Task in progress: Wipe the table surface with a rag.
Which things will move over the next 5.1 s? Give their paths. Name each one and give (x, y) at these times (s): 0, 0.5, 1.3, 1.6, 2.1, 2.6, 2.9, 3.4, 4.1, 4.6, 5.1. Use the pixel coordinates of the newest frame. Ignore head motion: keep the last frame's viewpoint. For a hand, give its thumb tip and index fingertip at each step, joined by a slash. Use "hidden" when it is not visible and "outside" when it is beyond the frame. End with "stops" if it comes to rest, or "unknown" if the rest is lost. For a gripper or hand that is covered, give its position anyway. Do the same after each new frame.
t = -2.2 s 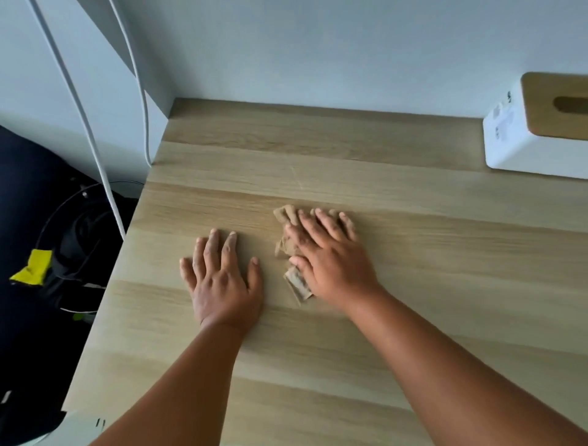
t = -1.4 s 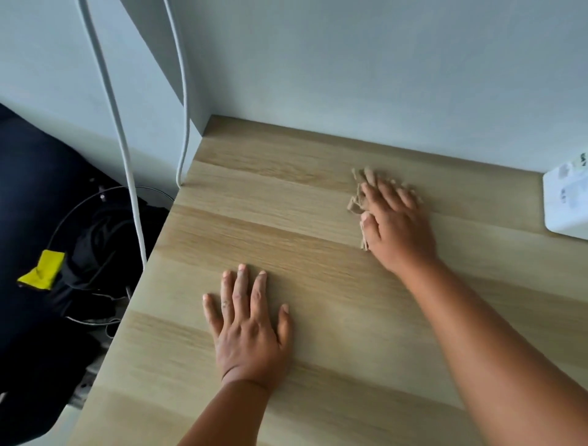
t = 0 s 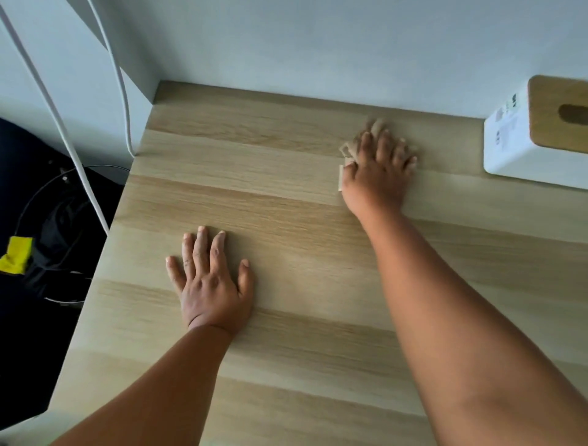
beige rag: (367, 152) (371, 243) (459, 278) (562, 311) (476, 230) (566, 232) (488, 240) outside outside outside outside
left hand: (240, 263)/(218, 237) (240, 264)/(217, 237) (275, 275)/(251, 248) (397, 312)/(375, 275) (397, 310)/(374, 273) (401, 308)/(374, 271) (400, 308)/(372, 271) (402, 309)/(374, 270) (450, 342)/(417, 299) (512, 394)/(478, 338) (518, 401)/(488, 336)
right hand: (351, 166)/(368, 138) (370, 268)/(368, 233) (435, 302)/(438, 268) (540, 327)/(544, 294) (439, 250)/(442, 222) (533, 252)/(546, 228) (452, 264)/(456, 233) outside outside outside outside

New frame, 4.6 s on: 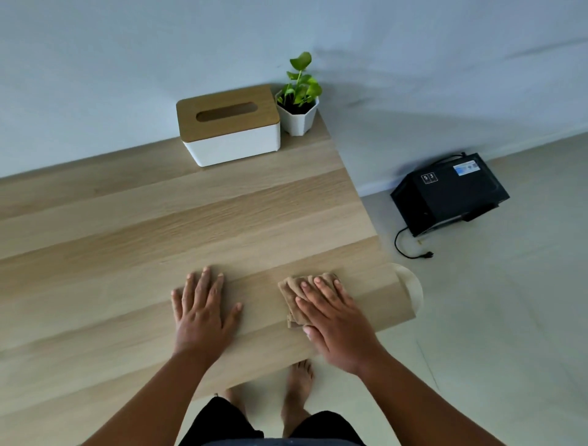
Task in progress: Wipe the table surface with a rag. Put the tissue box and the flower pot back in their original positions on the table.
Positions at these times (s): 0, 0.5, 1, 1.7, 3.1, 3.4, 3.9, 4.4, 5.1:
beige rag: (305, 296) (349, 281) (341, 275) stops
white tissue box with wooden lid: (229, 124) (229, 124) (229, 124) (229, 124) (212, 123) (183, 138) (133, 168) (82, 171) (72, 155)
left hand: (237, 305)/(221, 279) (238, 307)/(220, 274) (200, 263)/(182, 248) (182, 204)/(162, 198) (193, 139)/(162, 124) (163, 157)/(125, 138) (109, 190)/(68, 172) (55, 192)/(13, 174) (43, 171)/(3, 156)
right hand: (308, 327)/(299, 296) (341, 308)/(341, 280) (290, 255)/(304, 236) (254, 197)/(273, 182) (233, 131)/(261, 113) (205, 148)/(235, 129) (153, 177)/(188, 154) (97, 179)/(135, 157) (80, 160)/(119, 142)

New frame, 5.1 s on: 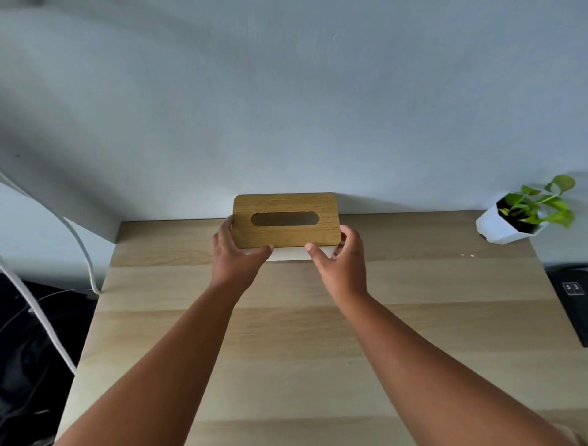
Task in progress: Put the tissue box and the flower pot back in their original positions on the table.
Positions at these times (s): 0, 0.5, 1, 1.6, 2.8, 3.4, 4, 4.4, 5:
beige rag: (570, 434) (570, 434) (570, 434) outside (472, 263) (455, 253) (427, 279) (375, 280) (507, 366)
left hand: (271, 245)/(232, 217) (265, 260)/(220, 228) (317, 328)/(276, 281) (375, 372)/(342, 328) (360, 358)/(334, 322) stops
right hand: (309, 243)/(341, 226) (329, 259)/(365, 234) (383, 327)/(416, 298) outside (460, 261)/(471, 248) (452, 261)/(460, 243) (428, 284)/(420, 264) (368, 280)/(363, 259) (503, 368)/(503, 342)

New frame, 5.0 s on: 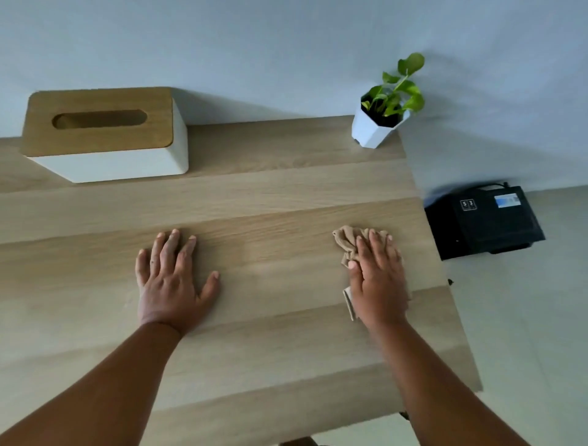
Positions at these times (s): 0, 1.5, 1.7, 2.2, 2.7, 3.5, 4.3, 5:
beige rag: (358, 262) (417, 350) (417, 350) (417, 350) (417, 350) hidden hidden hidden
white flower pot with green plant: (379, 122) (379, 122) (379, 122) (381, 123) (372, 123) (235, 128) (214, 129) (215, 132)
right hand: (356, 265)/(361, 242) (353, 239)/(378, 216) (352, 187)/(387, 169) (351, 132)/(402, 114) (347, 117)/(392, 107) (211, 145)/(244, 109) (188, 145)/(219, 109) (200, 148)/(236, 118)

